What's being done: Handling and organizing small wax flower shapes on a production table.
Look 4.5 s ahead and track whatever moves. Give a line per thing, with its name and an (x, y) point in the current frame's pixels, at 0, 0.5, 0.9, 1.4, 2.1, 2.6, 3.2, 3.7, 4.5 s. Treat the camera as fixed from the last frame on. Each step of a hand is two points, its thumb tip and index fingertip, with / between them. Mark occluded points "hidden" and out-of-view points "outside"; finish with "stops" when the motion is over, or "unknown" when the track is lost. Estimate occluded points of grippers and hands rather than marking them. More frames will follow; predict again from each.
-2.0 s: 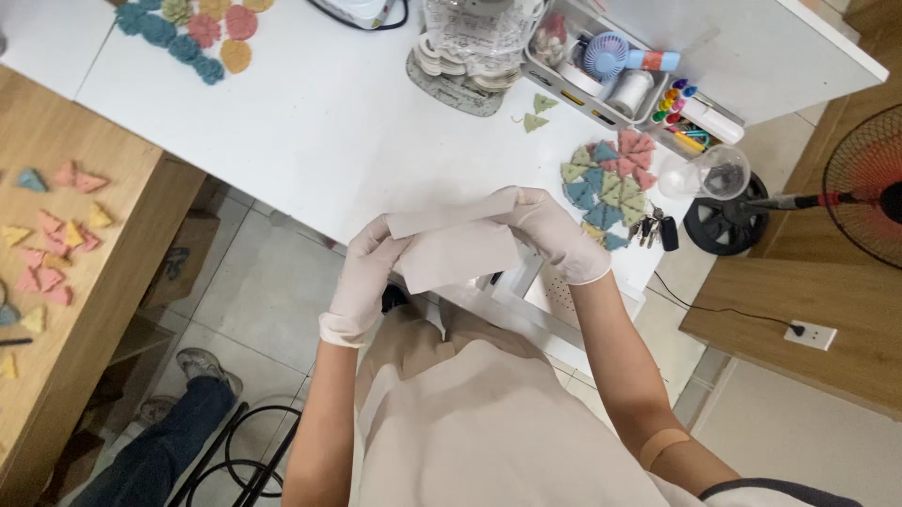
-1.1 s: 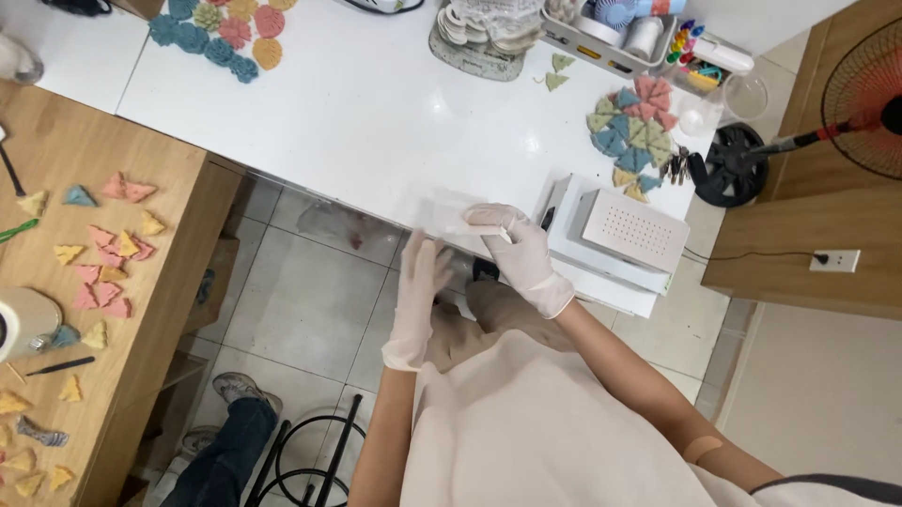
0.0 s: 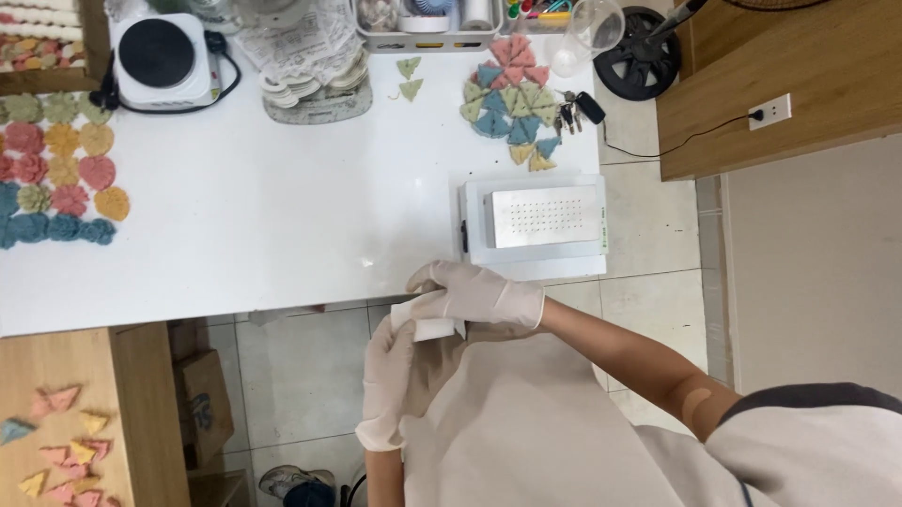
white paper tissue: (427, 318) (452, 290) (469, 293) (462, 273) (431, 43) (419, 88) (436, 45) (436, 178) (468, 125)
green triangular wax piece: (409, 66) (434, 75) (458, 63) (495, 45) stops
green triangular wax piece: (410, 90) (410, 90) (443, 81) hidden hidden (497, 62) stops
left hand: (409, 324)/(418, 313) (444, 303)/(444, 293) (464, 307)/(463, 299) (455, 288)/(451, 278) (453, 290)/(429, 280) (458, 287)/(434, 279) (470, 294)/(447, 285) (470, 290)/(444, 277) (466, 303)/(440, 291)
right hand: (429, 284)/(412, 290) (464, 76)/(448, 68) (450, 91)/(436, 67) (457, 100)/(449, 84) (442, 47)/(437, 41) (438, 95)/(418, 93) (445, 46)/(430, 40) (440, 166)/(424, 171) (482, 129)/(478, 125)

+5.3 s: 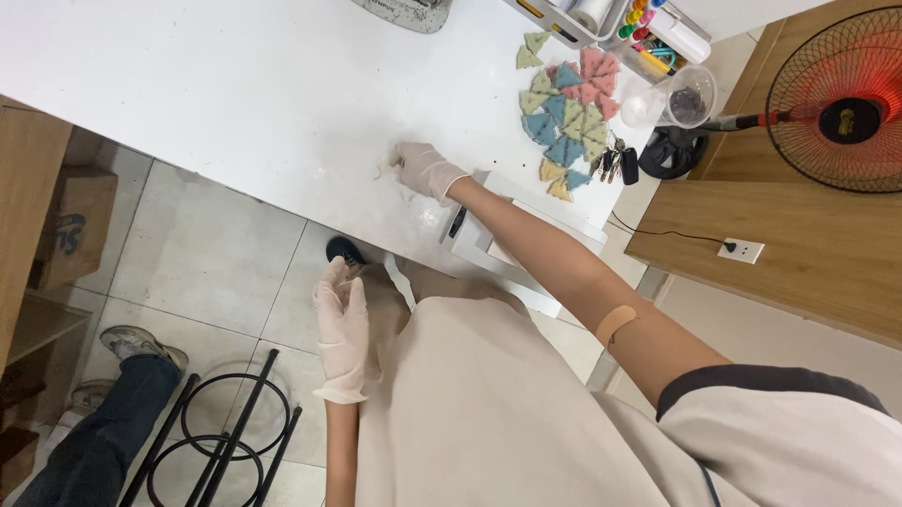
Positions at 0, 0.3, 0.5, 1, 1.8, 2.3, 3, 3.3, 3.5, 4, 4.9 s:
white paper tissue: (395, 159) (493, 98) (428, 116) (468, 117) (451, 198) (552, 290) (394, 216) (470, 267) (403, 220) (409, 198) (405, 197)
left hand: (358, 287)/(340, 262) (353, 288)/(336, 266) (357, 290)/(340, 266) (356, 287)/(340, 264) (295, 258)/(298, 235) (297, 262)/(301, 240) (335, 259)/(339, 238) (324, 258)/(328, 238) (321, 261)/(323, 241) (309, 254)/(311, 234) (304, 252)/(307, 234)
right hand: (407, 160)/(399, 158) (490, 101)/(499, 95) (420, 122)/(430, 113) (477, 164)/(471, 144) (457, 202)/(459, 202) (552, 294)/(555, 290) (387, 238)/(399, 213) (462, 276)/(481, 262) (405, 241)/(417, 224) (402, 212)/(412, 194) (423, 228)/(428, 229)

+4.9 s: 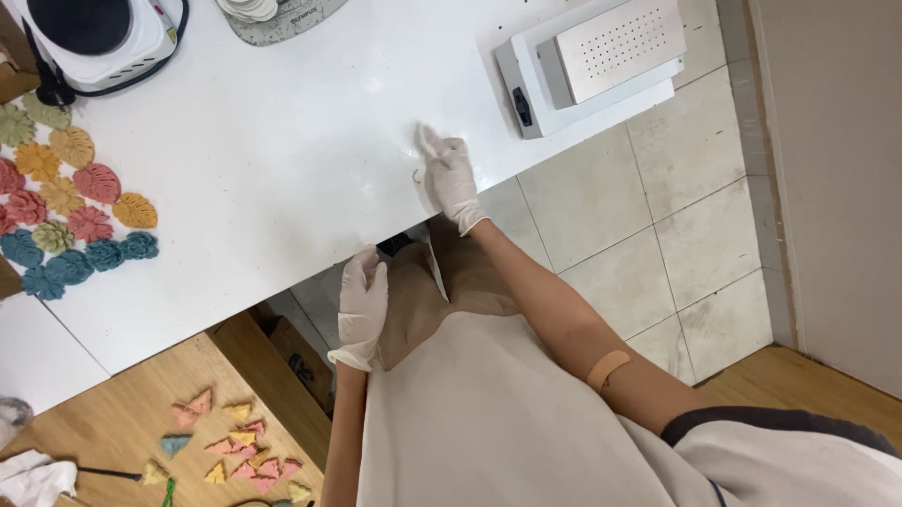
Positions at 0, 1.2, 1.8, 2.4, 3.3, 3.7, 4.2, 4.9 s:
white paper tissue: (424, 141) (464, 72) (435, 90) (415, 23) (361, 98) (329, 99) (294, 152) (170, 108)
left hand: (382, 268)/(373, 251) (394, 271)/(381, 252) (417, 276)/(401, 263) (448, 264)/(430, 254) (423, 257)/(409, 245) (414, 257)/(401, 245) (402, 258)/(392, 247) (392, 256)/(383, 246)
right hand: (462, 155)/(467, 151) (475, 77)/(470, 85) (460, 70)/(439, 64) (437, 7)/(419, 21) (377, 97)/(361, 103) (346, 81)/(325, 87) (290, 132)/(278, 140) (186, 98)/(167, 104)

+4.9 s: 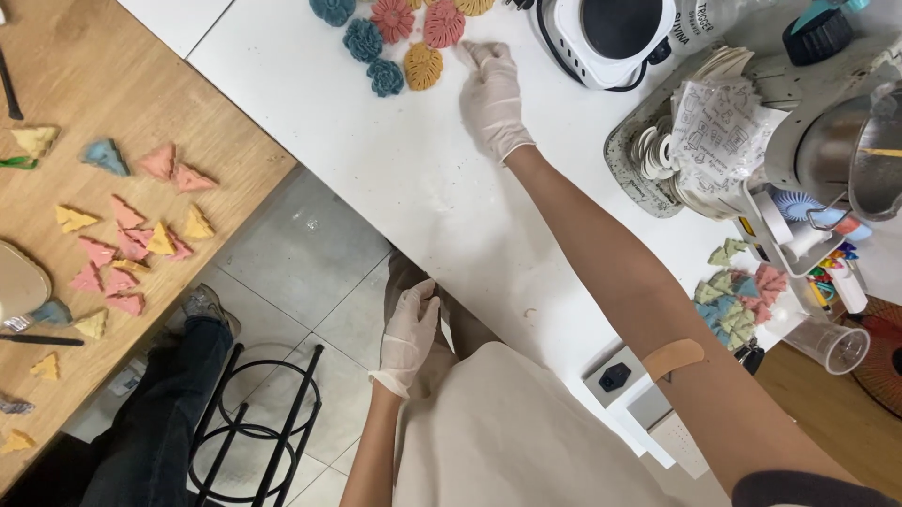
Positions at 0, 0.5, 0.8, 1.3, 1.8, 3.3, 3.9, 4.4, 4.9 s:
white paper tissue: (467, 55) (476, 218) (467, 197) (339, 223) (234, 64) (292, 38) (401, 125) (428, 208) (479, 294)
left hand: (436, 301)/(433, 284) (442, 312)/(436, 291) (421, 266)/(419, 238) (314, 205)/(315, 207) (243, 94)/(252, 63) (297, 77)/(312, 48) (373, 154)/(401, 137) (396, 210)/(423, 201) (451, 277)/(463, 265)
right hand: (481, 68)/(470, 52) (493, 224)/(473, 230) (481, 202)/(473, 192) (380, 244)/(372, 225) (390, 284)/(382, 271) (392, 292)/(386, 281) (407, 302)/(401, 290) (429, 319)/(421, 308) (476, 310)/(503, 288)

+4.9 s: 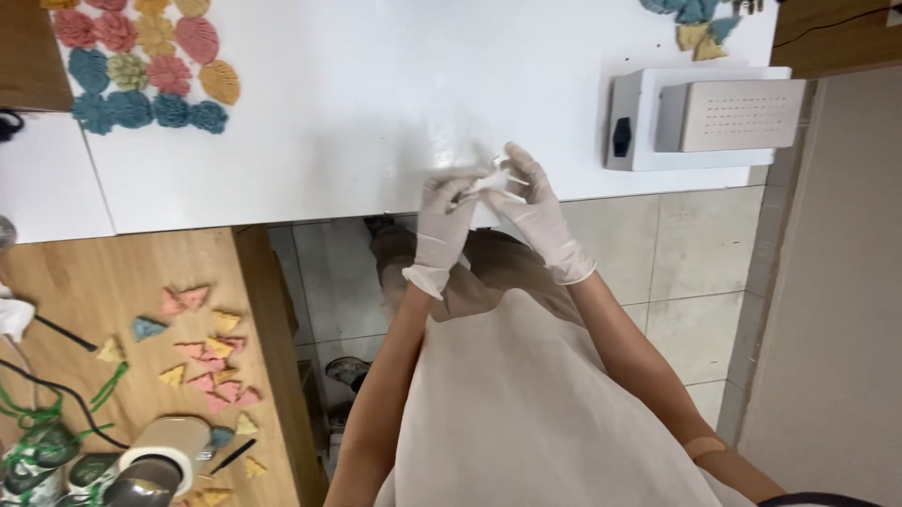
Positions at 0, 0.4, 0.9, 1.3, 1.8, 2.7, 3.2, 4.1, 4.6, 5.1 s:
white paper tissue: (490, 183) (605, 157) (497, 173) (492, 160) (418, 209) (556, 78) (391, 167) (376, 124) (350, 98) (494, 85)
left hand: (458, 191)/(459, 172) (480, 200)/(501, 214) (393, 177)/(449, 210) (378, 175)/(430, 198) (370, 174)/(424, 205) (339, 171)/(408, 208) (317, 173)/(383, 196) (306, 177)/(382, 209) (285, 187)/(370, 215) (289, 194)/(380, 217)
right hand: (495, 199)/(505, 159) (605, 160)/(607, 145) (502, 183)/(499, 168) (487, 175)/(487, 156) (435, 204)/(429, 187) (545, 82)/(542, 69) (408, 183)/(386, 176) (388, 141)/(370, 136) (358, 120)/(340, 104) (472, 104)/(466, 88)

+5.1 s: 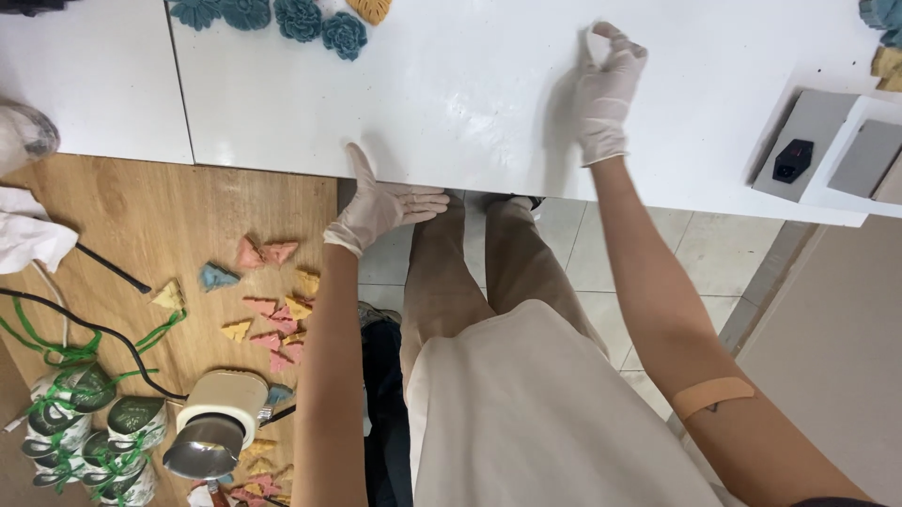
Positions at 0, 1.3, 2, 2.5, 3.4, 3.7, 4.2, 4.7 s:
white paper tissue: (596, 45) (645, 166) (736, 113) (762, 58) outside outside outside outside
left hand: (341, 150)/(431, 189) (442, 154)/(526, 183) (645, 124)/(686, 125) outside unknown
right hand: (563, 66)/(561, 45) (633, 161)/(633, 151) (732, 118)/(712, 105) (770, 55)/(747, 45) outside outside outside outside

